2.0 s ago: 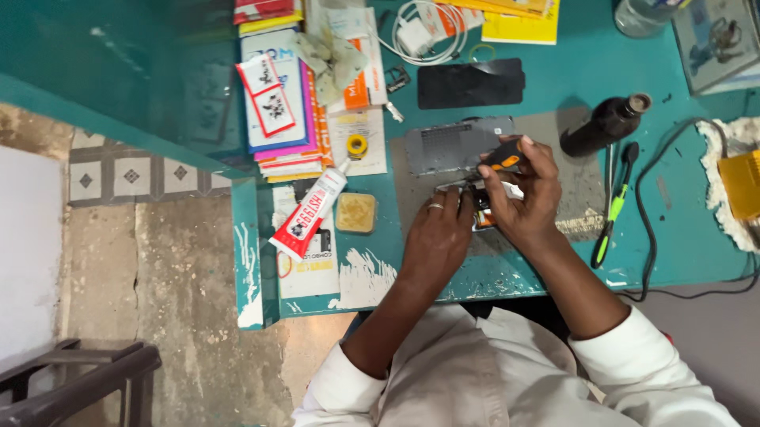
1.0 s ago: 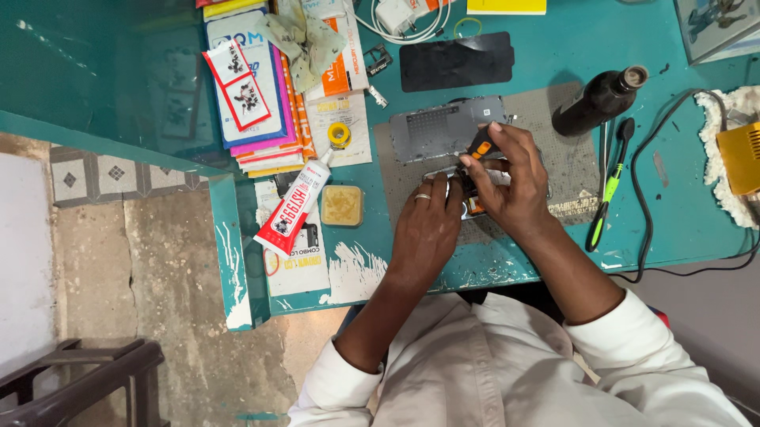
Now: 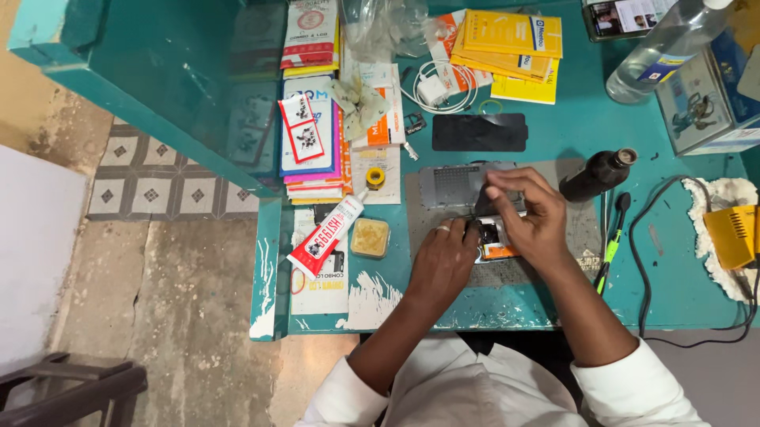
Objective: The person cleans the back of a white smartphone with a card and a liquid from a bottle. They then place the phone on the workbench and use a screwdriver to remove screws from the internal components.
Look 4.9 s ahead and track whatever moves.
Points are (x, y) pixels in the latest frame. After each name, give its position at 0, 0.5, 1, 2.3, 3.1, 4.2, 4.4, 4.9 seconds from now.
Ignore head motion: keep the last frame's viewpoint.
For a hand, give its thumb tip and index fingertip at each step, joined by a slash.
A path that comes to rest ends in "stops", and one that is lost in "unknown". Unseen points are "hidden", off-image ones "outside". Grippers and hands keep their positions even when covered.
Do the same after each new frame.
black and orange screwdriver: (488, 198) (496, 197) (495, 194) (590, 261) (585, 220) (500, 235) (498, 236) (479, 244)
left hand: (468, 247)/(471, 227) (463, 228)/(466, 215) (461, 225)/(468, 212) (456, 182)/(454, 182) (481, 264)/(452, 210) (470, 266)/(442, 208) stops
right hand: (491, 193)/(490, 183) (484, 196)/(495, 186) (491, 196)/(490, 179) (580, 267)/(609, 244) (562, 233)/(618, 207) (482, 249)/(514, 221) (482, 250)/(513, 221) (469, 273)/(475, 243)

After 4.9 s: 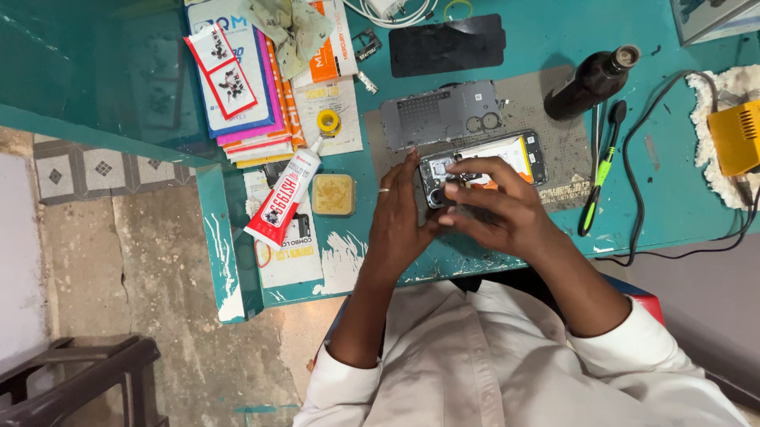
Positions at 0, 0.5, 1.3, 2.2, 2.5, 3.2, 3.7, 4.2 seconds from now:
black and orange screwdriver: (455, 190) (458, 193) (454, 178) (476, 182) (486, 179) (457, 171) (452, 166) (484, 184)
left hand: (448, 214)/(412, 153) (444, 211)/(412, 151) (448, 204)/(413, 149) (448, 203)/(412, 148) (451, 207)/(413, 148) (451, 202)/(411, 148) (449, 198)/(410, 144) (452, 214)/(411, 153)
right hand: (447, 222)/(450, 191) (441, 221)/(451, 199) (455, 192)/(450, 172) (452, 188)/(454, 164) (461, 181)/(461, 160) (461, 176)/(451, 153) (460, 177)/(454, 157) (451, 189)/(464, 161)

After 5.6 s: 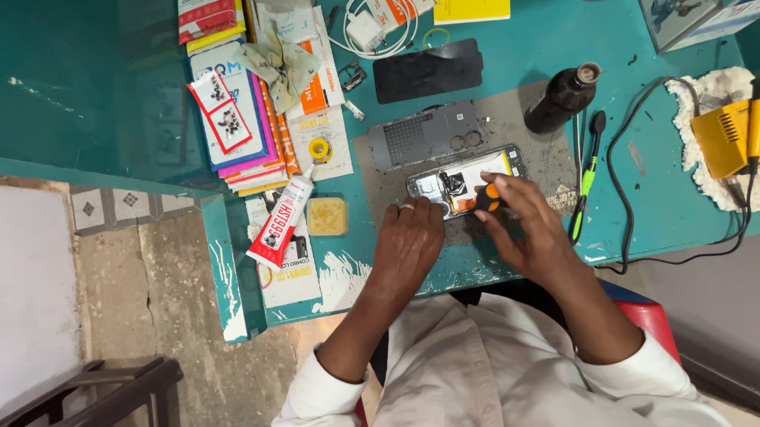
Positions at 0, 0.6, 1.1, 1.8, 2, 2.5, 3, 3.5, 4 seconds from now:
black and orange screwdriver: (487, 198) (497, 209) (495, 208) (437, 206) (434, 207) (420, 220) (409, 217) (404, 207) (415, 216)
left hand: (430, 224)/(431, 216) (397, 171)/(406, 164) (392, 164)/(394, 149) (422, 230)/(394, 180) (422, 230)/(394, 181) (423, 237)/(394, 184) (422, 235)/(396, 184) (419, 229)/(399, 186) (423, 234)/(402, 188)
right hand: (480, 216)/(497, 178) (490, 223)/(506, 190) (488, 225)/(502, 187) (430, 225)/(443, 191) (429, 226)/(441, 191) (409, 240)/(407, 210) (407, 239)/(400, 219) (408, 227)/(398, 207) (408, 238)/(411, 216)

